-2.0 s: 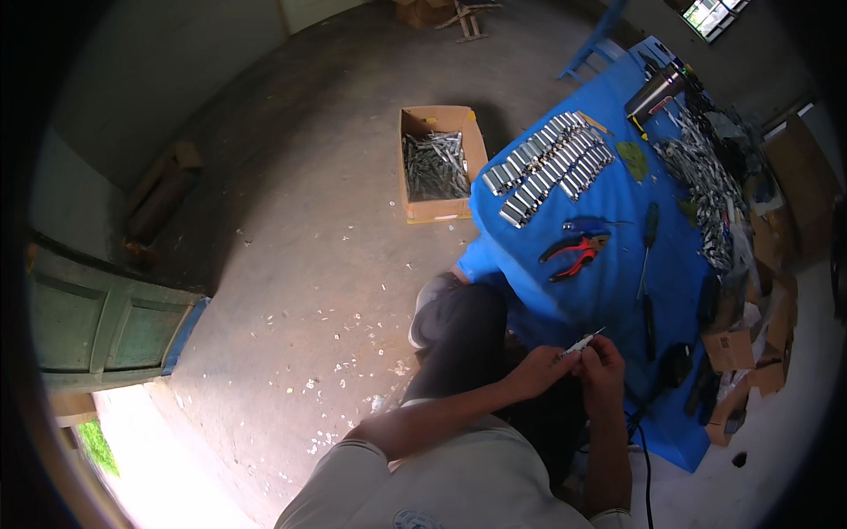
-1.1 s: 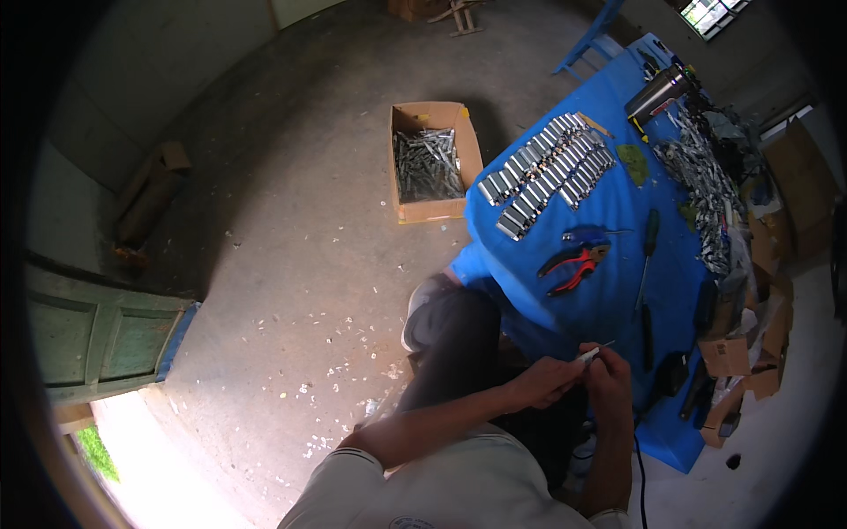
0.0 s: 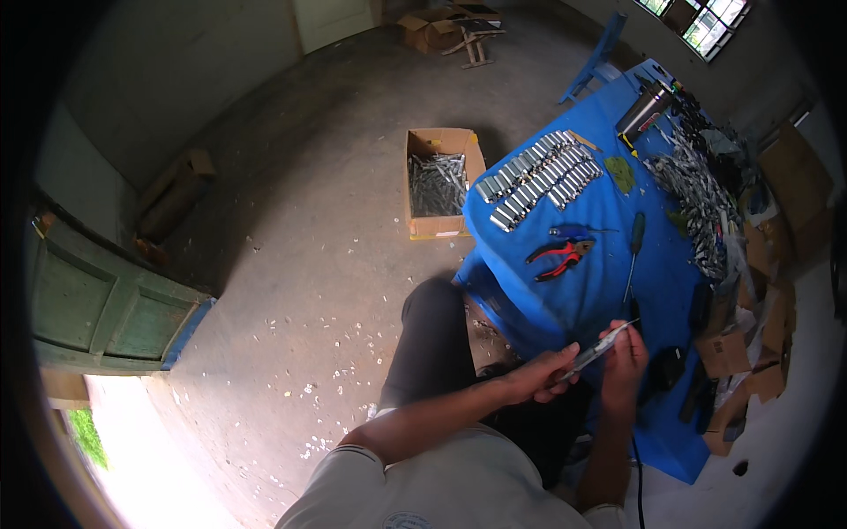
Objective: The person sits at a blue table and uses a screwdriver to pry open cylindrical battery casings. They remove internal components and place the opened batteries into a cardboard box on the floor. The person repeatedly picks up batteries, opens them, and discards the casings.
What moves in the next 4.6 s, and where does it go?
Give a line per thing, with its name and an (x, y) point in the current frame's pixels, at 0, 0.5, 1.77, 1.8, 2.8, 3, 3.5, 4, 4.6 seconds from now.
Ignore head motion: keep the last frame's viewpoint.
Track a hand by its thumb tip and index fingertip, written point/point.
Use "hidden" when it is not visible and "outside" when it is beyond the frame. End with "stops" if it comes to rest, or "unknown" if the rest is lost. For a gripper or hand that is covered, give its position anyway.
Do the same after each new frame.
silver metal cylinder with thin pin: (593, 353) (590, 293) (606, 336) (606, 335) (620, 344) (616, 338) (615, 333) (617, 356) (591, 317)
open cardboard box of metal pieces: (442, 183) (442, 183) (446, 190) (443, 190) (415, 221) stops
left hand: (574, 343)/(569, 381) (433, 273)/(438, 289) (429, 233)/(437, 247) (427, 234)/(435, 247) (402, 265)/(401, 274) (398, 258)/(398, 267) (407, 264)/(404, 281) (406, 260)/(407, 275) (396, 222)/(403, 230)
right hand: (622, 332)/(613, 324) (609, 268)/(601, 266) (630, 313)/(623, 316) (630, 312)/(622, 315) (646, 323)/(636, 317) (636, 318)/(634, 315) (613, 327)/(636, 309) (645, 338)/(634, 333) (616, 297)/(607, 292)

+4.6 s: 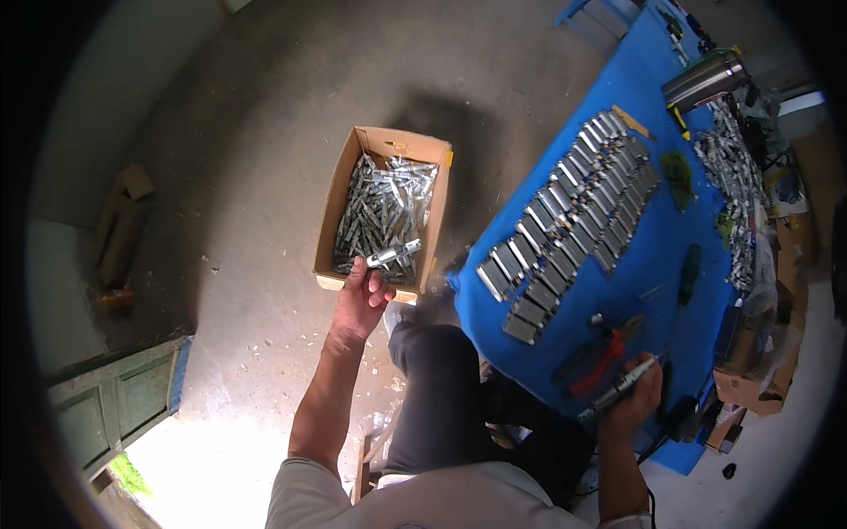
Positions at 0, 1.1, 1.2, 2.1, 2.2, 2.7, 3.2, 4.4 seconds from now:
silver metal cylinder with thin pin: (618, 389) (623, 362) (621, 366) (615, 375) stops
long silver metal casing: (390, 254) (505, 416) (525, 422) (541, 401) (543, 402) (529, 393) (533, 396) (544, 402)
left hand: (354, 258)/(366, 271) (459, 414)/(472, 437) (482, 422)/(505, 426) (499, 398)/(505, 420) (503, 399)/(507, 420) (498, 387)/(509, 407) (506, 387)/(510, 408) (519, 399)/(525, 410)
right hand: (652, 370)/(642, 356) (659, 347)/(650, 332) (654, 351)/(647, 334) (652, 354)/(643, 342) stops

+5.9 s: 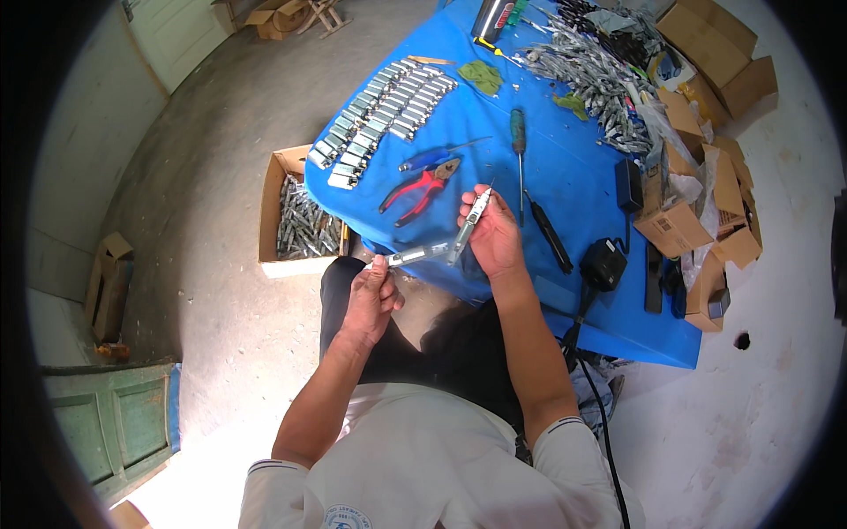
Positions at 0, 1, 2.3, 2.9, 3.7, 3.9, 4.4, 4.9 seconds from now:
silver metal cylinder with thin pin: (470, 224) (466, 224) (518, 252) (554, 256) (506, 241) (514, 248) (535, 262) (501, 247)
left hand: (378, 256)/(382, 281) (381, 255)/(386, 275) (330, 245)/(329, 261) (325, 247)/(333, 260) (309, 270)/(321, 274) (301, 264)/(314, 271) (302, 260)/(309, 266) (303, 226)/(313, 238)
right hand: (494, 198)/(479, 188) (491, 199)/(478, 189) (534, 218)/(537, 215) (557, 233)/(565, 232) (517, 208)/(513, 223) (492, 203)/(502, 218) (542, 236)/(548, 236) (524, 217)/(522, 215)

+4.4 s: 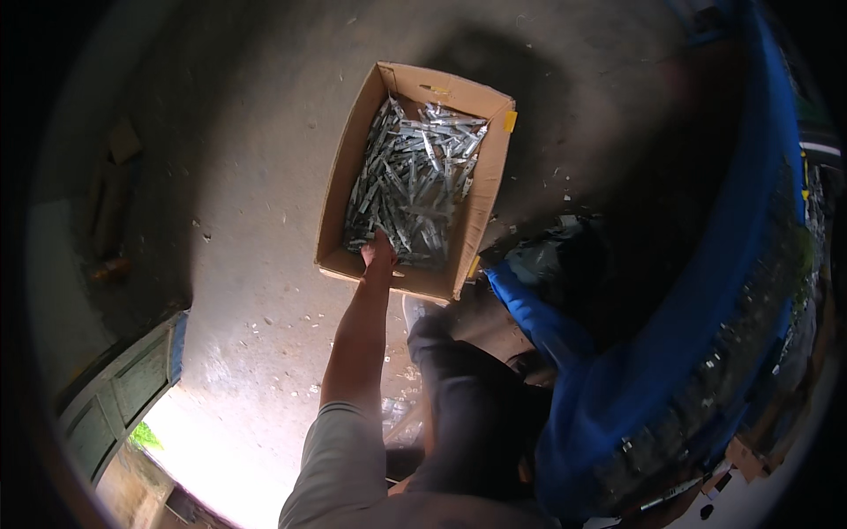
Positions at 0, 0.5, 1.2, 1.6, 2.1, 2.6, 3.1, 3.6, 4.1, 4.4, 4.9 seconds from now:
silver metal cylinder with thin pin: (664, 497) (658, 472) (668, 440) (663, 465) (657, 479) (649, 474) (658, 472) (660, 467) (660, 464) (661, 464) (663, 458)
long silver metal casing: hidden (414, 258) (451, 470) (554, 518) (611, 479) (607, 468) (612, 474) (611, 478) (616, 485) (617, 484) (613, 476)
left hand: (377, 228)/(386, 242) (416, 266)/(426, 285) (462, 499)/(452, 500) outside (578, 505)/(556, 504) (572, 495)/(551, 496) (574, 499)/(557, 501) (579, 501)/(555, 505) (582, 509)/(559, 508) (582, 507)/(559, 509) (575, 500)/(555, 503)
right hand: (687, 492)/(689, 470) (694, 470)/(694, 451) (701, 444)/(704, 423) (700, 459)/(697, 445) (694, 465)/(692, 458) (689, 463)/(681, 449) (697, 461)/(692, 448) (697, 455)/(694, 444) stops

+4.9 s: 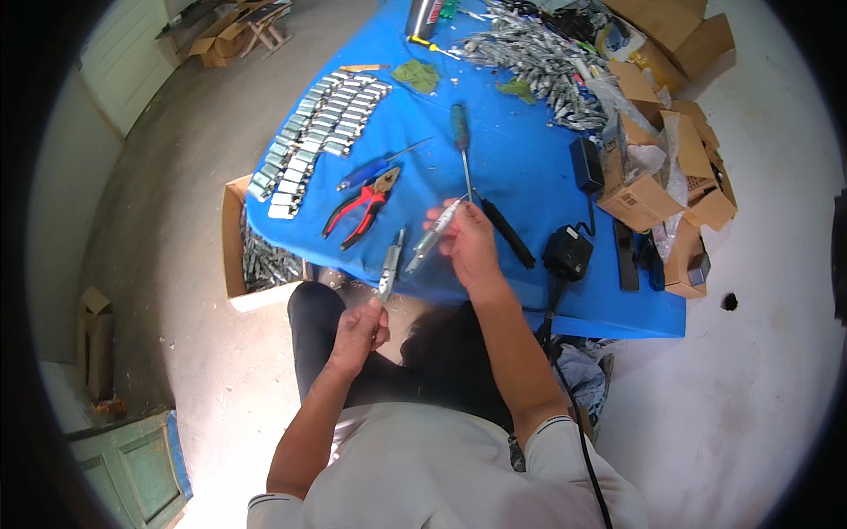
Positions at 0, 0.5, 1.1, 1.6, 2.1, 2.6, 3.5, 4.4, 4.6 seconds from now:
long silver metal casing: (390, 266) (394, 267) (398, 268) (399, 268) (397, 266) (392, 267) (395, 269) (384, 276) (357, 283)

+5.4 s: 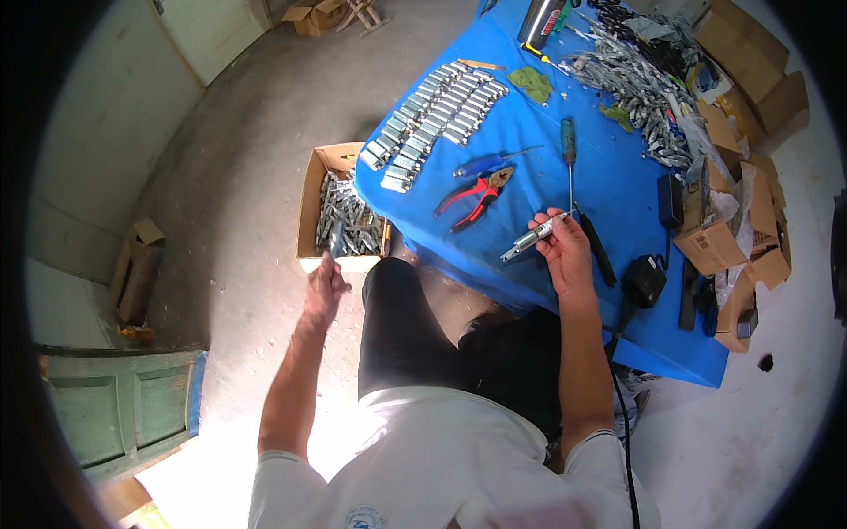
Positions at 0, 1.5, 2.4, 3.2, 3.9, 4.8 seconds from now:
silver metal cylinder with thin pin: (533, 237) (500, 262) (499, 261) (510, 258) (518, 236) (558, 212)
left hand: (323, 255)/(336, 272) (471, 256)/(488, 292) (475, 255)/(489, 288) (494, 260)/(506, 297) (504, 239)/(521, 276) (389, 285)/(398, 306)
right hand: (558, 218)/(551, 213) (518, 241)/(512, 237) (509, 247)/(505, 247) (507, 255)/(508, 236) (513, 238)/(527, 224) (564, 202)/(570, 198)

